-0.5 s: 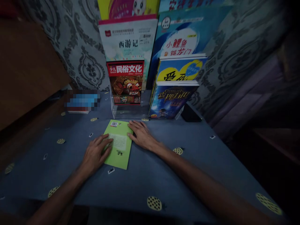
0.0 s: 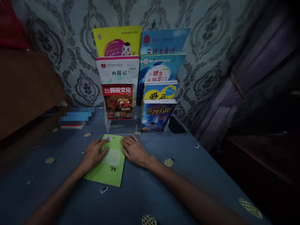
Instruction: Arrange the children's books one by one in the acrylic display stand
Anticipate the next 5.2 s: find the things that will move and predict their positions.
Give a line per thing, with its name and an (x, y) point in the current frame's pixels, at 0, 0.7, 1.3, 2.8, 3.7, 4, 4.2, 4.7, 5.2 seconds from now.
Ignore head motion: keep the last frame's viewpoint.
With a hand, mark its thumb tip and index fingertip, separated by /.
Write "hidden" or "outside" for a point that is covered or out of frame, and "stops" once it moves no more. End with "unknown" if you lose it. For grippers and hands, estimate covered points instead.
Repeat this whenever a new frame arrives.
left hand: (107, 147)/(108, 140) (106, 149)/(108, 139) (108, 158)/(113, 148) (108, 140)/(104, 148) (126, 162)/(125, 158) (127, 161)/(126, 158) (127, 161)/(126, 158) (98, 160)/(99, 153) (106, 156)/(108, 150)
right hand: (122, 149)/(119, 142) (121, 150)/(119, 141) (122, 153)/(119, 145) (126, 149)/(127, 148) (135, 149)/(132, 148) (136, 148)/(131, 147) (133, 153)/(131, 155) (129, 160)/(126, 159) (131, 157)/(125, 150)

